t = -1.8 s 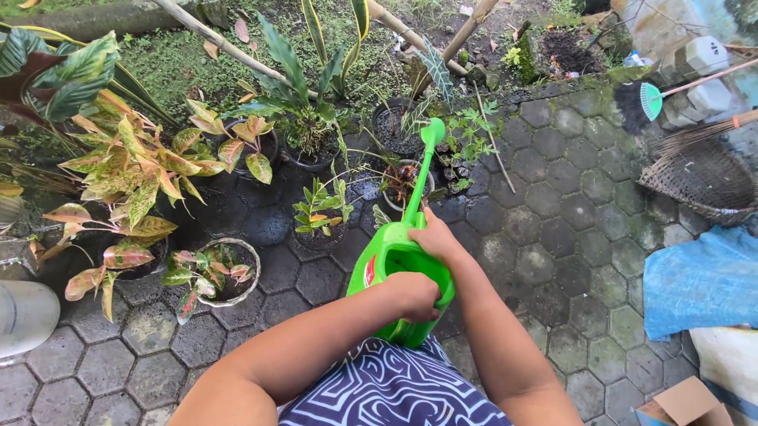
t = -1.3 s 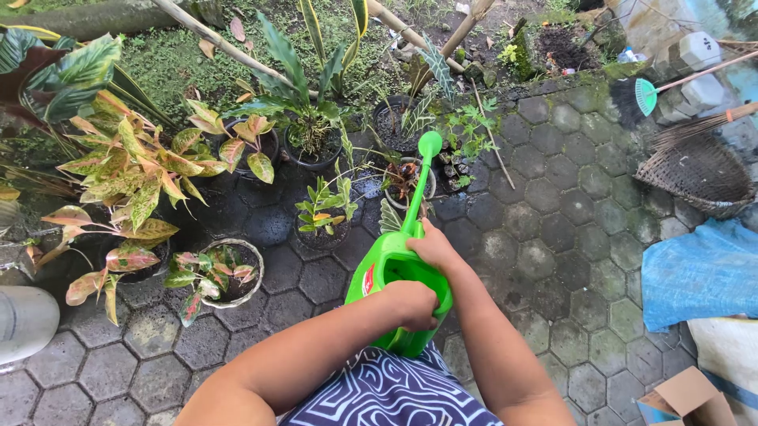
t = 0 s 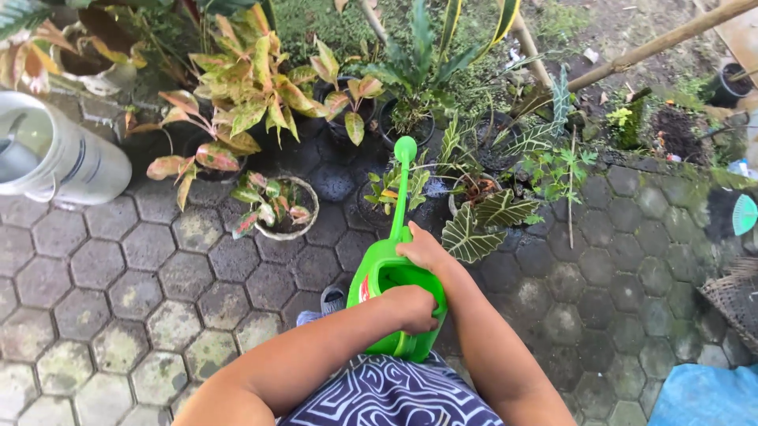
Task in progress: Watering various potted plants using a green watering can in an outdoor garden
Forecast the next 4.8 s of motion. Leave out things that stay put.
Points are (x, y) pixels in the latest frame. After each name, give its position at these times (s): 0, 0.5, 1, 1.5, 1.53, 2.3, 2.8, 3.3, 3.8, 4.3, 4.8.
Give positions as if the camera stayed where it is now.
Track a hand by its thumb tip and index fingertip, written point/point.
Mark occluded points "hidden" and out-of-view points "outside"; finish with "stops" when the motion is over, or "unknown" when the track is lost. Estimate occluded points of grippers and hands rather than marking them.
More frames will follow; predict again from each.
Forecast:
green watering can: (396, 272) (411, 278) (418, 277) (389, 293) (387, 293) (324, 297) (293, 306) (295, 300) (341, 295) (435, 287) (495, 292)
left hand: (436, 326)/(423, 320) (459, 331)/(446, 326) (464, 337)/(451, 330) (427, 363)/(416, 352) (424, 364)/(414, 353) (373, 357)/(365, 350) (351, 353)/(343, 350) (351, 350)/(343, 349) (380, 366)/(369, 357) (464, 363)/(450, 352) (523, 367)/(506, 356)
right hand: (391, 255)/(406, 226) (407, 264)/(420, 228) (421, 261)/(434, 223) (393, 276)/(416, 243) (391, 277)/(414, 243) (317, 283)/(338, 238) (282, 292)/(296, 244) (287, 287)/(300, 238) (340, 278)/(363, 238) (441, 268)/(461, 238) (502, 273)/(519, 246)

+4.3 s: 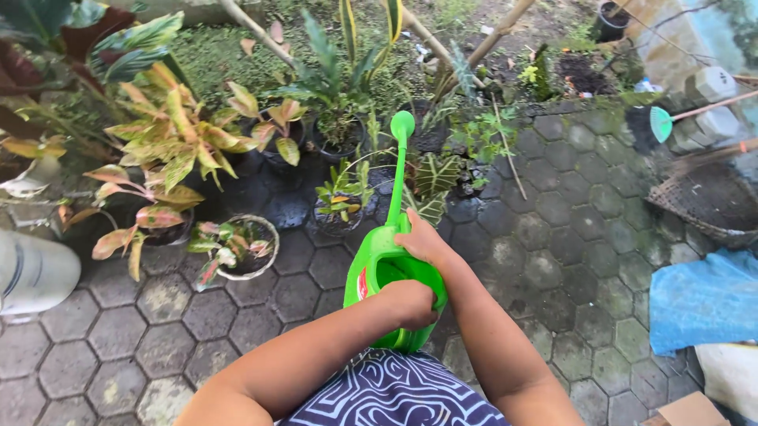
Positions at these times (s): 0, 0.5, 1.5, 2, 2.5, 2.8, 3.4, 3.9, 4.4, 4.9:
green watering can: (392, 260) (448, 248) (499, 226) (539, 225) (550, 221) (553, 214) (521, 172) (496, 124) (428, 100) (384, 78)
left hand: (436, 317)/(424, 313) (490, 303)/(476, 300) (542, 274)/(524, 270) (593, 262)/(575, 262) (607, 256)/(588, 257) (607, 252)/(589, 253) (574, 201)/(558, 205) (551, 155)/(538, 144) (445, 149)/(417, 136) (387, 116)/(383, 116)
right hand: (391, 241)/(405, 211) (449, 229)/(460, 202) (495, 211)/(505, 193) (535, 207)/(536, 190) (546, 206)/(548, 190) (553, 198)/(553, 182) (516, 158)/(513, 140) (493, 105)/(489, 87) (434, 67)/(448, 45) (390, 40)/(396, 19)

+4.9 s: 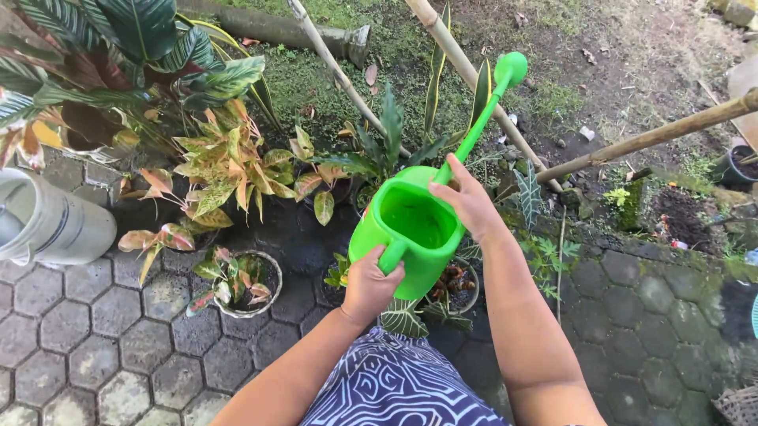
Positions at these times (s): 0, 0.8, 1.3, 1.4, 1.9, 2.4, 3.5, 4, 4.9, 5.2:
green watering can: (412, 220) (435, 151) (434, 130) (428, 125) (417, 120) (417, 107) (324, 166) (262, 213) (345, 144) (387, 126)
left hand: (400, 263)/(395, 261) (424, 183)/(419, 184) (418, 159)/(415, 159) (413, 152)/(410, 152) (405, 143)/(400, 142) (414, 125)/(404, 121) (332, 189)/(315, 185) (276, 250)/(264, 250) (348, 174)/(344, 172) (388, 153)/(381, 152)
right hand: (432, 186)/(453, 157) (459, 122)/(468, 105) (462, 123)/(468, 99) (459, 126)/(463, 97) (454, 119)/(455, 89) (456, 109)/(457, 76) (359, 148)/(341, 118) (297, 195)/(278, 160) (383, 130)/(369, 95) (425, 113)/(415, 80)

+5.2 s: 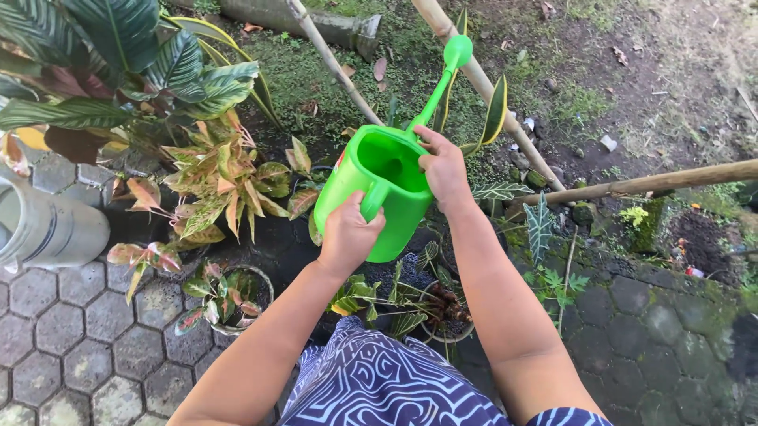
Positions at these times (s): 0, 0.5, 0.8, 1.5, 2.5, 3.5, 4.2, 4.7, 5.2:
green watering can: (379, 181) (415, 188) (425, 206) (414, 221) (330, 294) (227, 329) (186, 297) (120, 346) (65, 377)
left hand: (378, 214)/(371, 211) (413, 218)/(404, 217) (433, 241)/(410, 202) (453, 262)/(439, 245) (367, 341)/(357, 330) (260, 367)/(252, 360) (226, 309)/(219, 312) (129, 361)/(131, 364) (67, 413)/(67, 420)
right hand: (423, 168)/(415, 128) (447, 137)/(455, 127) (427, 167)/(456, 154) (419, 185)/(439, 166) (338, 258)/(363, 231) (237, 271)/(260, 238) (174, 258)/(199, 229) (128, 298)/(153, 269) (88, 319)/(128, 284)

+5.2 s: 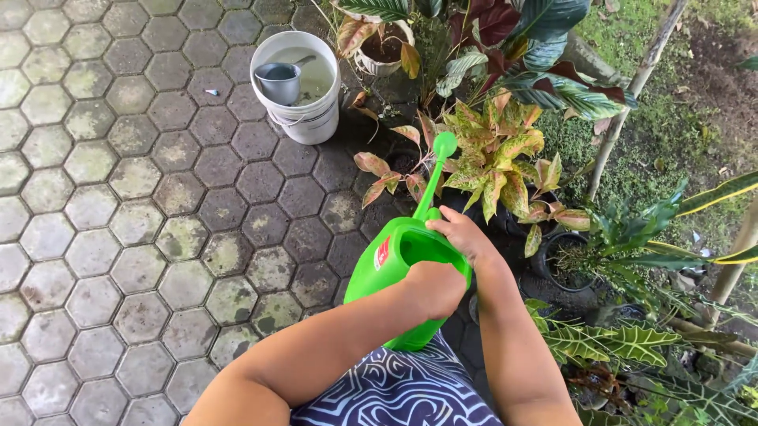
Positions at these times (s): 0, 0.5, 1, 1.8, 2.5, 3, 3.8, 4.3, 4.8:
green watering can: (406, 258) (406, 231) (441, 191) (437, 146) (375, 127) (295, 92) (257, 76) (251, 79) (242, 54)
left hand: (444, 298)/(439, 302) (443, 263)/(442, 273) (471, 230)/(466, 241) (466, 193)/(452, 207) (375, 186)/(370, 192) (315, 153)/(310, 143) (281, 73)/(278, 67) (278, 91)/(279, 91) (263, 66)/(265, 68)
right hand: (431, 222)/(446, 208) (428, 198)/(443, 185) (470, 161)/(488, 149) (465, 116)/(491, 104) (397, 103)/(440, 94) (315, 72)/(337, 80) (256, 62)/(264, 61) (251, 75)/(261, 73) (372, 54)/(397, 75)

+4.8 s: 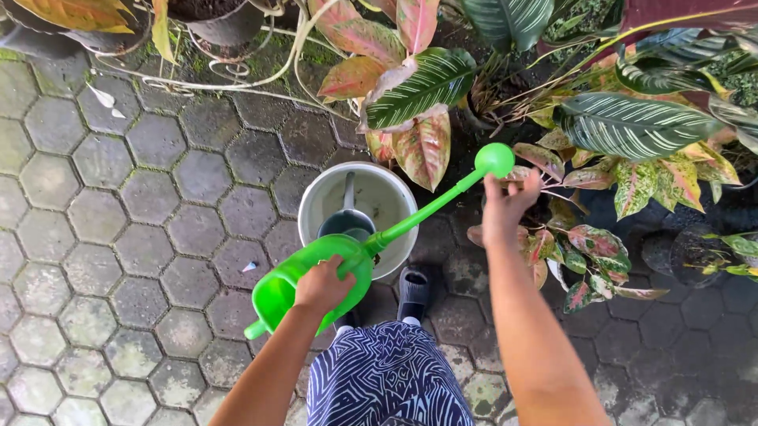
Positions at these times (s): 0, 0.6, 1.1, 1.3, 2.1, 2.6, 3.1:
green watering can: (314, 279) (306, 284) (286, 276) (284, 267) (288, 266) (286, 266) (278, 270)
left hand: (351, 276)/(342, 263) (344, 279)/(331, 266) (319, 278)/(304, 266) (317, 273)/(304, 260) stops
right hand: (486, 178)/(533, 176) (477, 160)/(485, 154) (481, 158)/(459, 150) (484, 160)/(467, 138) (485, 142)/(476, 164) (473, 159)/(479, 139) (462, 168)/(475, 149)

